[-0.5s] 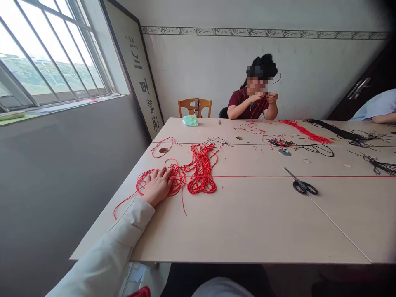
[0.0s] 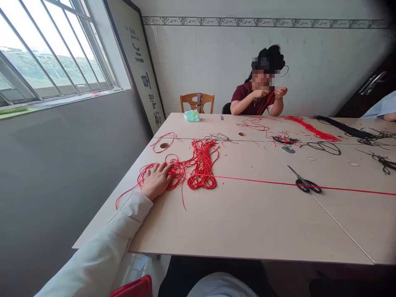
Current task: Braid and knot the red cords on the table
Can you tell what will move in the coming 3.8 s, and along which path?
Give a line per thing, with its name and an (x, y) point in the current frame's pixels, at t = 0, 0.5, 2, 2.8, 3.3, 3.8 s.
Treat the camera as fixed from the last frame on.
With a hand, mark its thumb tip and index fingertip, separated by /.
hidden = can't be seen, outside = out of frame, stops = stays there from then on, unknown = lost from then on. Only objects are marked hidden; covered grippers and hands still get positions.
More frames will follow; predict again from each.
long red cord: hidden (267, 180) (260, 180) (245, 149) (272, 157) (304, 166)

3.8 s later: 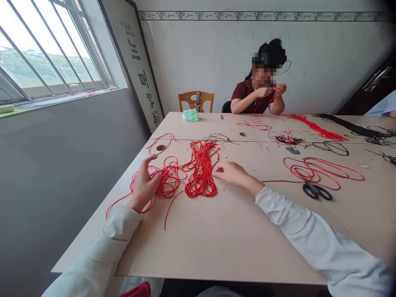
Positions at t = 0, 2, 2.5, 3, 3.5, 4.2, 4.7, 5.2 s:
long red cord: (312, 171) (321, 169) (338, 170) (334, 173) (332, 174) (330, 176) stops
long red cord: hidden hidden (154, 181) (149, 183) stops
right hand: (215, 173)/(220, 176) (257, 145)/(255, 151) (228, 155)/(226, 163) (220, 166)/(216, 172) (203, 186)/(204, 194) (205, 186)/(208, 195) (208, 178)/(209, 186) (206, 185)/(207, 194)

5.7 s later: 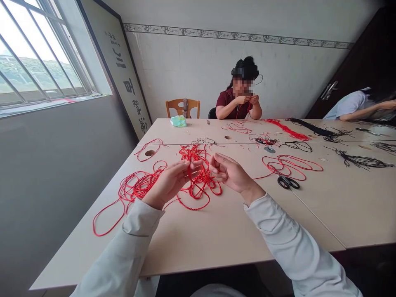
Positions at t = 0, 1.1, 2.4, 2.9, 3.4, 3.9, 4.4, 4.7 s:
left hand: (190, 162)/(193, 168) (196, 168)/(198, 171) (207, 168)/(199, 176) (200, 162)/(197, 170) (200, 163)/(196, 170) (199, 164)/(197, 170) (198, 163)/(199, 166) (199, 164)/(197, 169)
right hand: (214, 156)/(212, 167) (216, 163)/(216, 167) (207, 164)/(207, 170) (201, 172)/(200, 176) (201, 171)/(201, 171) (208, 160)/(209, 165) stops

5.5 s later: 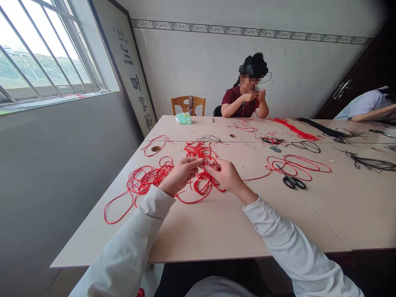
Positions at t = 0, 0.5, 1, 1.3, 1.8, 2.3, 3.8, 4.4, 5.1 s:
left hand: (205, 160)/(202, 167) (205, 161)/(203, 167) (209, 165)/(210, 171) (204, 158)/(202, 164) (198, 154)/(199, 155) (206, 156)/(205, 164) (204, 155)/(203, 162) (209, 163)/(204, 172) (213, 166)/(206, 175)
right hand: (204, 167)/(212, 172) (211, 160)/(211, 164) (221, 151)/(221, 156) (222, 154)/(223, 160) (215, 164)/(213, 166) (208, 174)/(207, 174) (214, 163)/(214, 165) (206, 170)/(206, 170) (217, 160)/(212, 155)

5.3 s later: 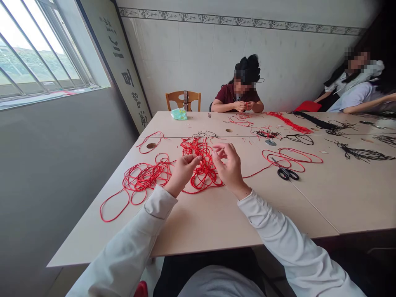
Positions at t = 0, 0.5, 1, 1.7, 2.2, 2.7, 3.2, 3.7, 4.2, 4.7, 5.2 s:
left hand: (205, 157)/(200, 167) (209, 159)/(206, 168) (211, 162)/(207, 170) (210, 162)/(210, 168) (210, 162)/(201, 170) (211, 163)/(209, 169) (211, 161)/(204, 171) (209, 162)/(204, 171) (210, 163)/(209, 170) (211, 162)/(203, 172) (211, 158)/(204, 169)
right hand: (213, 153)/(211, 147) (209, 155)/(207, 154) (214, 150)/(214, 149) (216, 148)/(215, 150) (214, 149)/(214, 151) (215, 149)/(215, 150) (215, 149)/(215, 150) (214, 149)/(214, 151) (215, 149)/(215, 151) (216, 148)/(216, 150) (210, 153)/(209, 155)

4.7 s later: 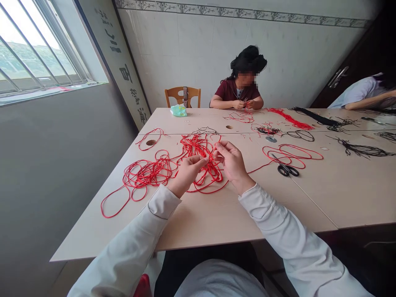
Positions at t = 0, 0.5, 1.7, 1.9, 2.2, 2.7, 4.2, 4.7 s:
left hand: (211, 159)/(203, 168) (211, 155)/(204, 165) (211, 159)/(211, 160) (212, 159)/(211, 163) (208, 156)/(199, 163) (211, 157)/(199, 163) (221, 164)/(212, 174) (199, 149)/(200, 151)
right hand: (217, 144)/(217, 146) (210, 149)/(210, 152) (217, 144)/(216, 147) (214, 146)/(213, 149) (213, 148)/(212, 151) (218, 145)/(219, 148) (228, 137)/(234, 155) (216, 145)/(219, 149)

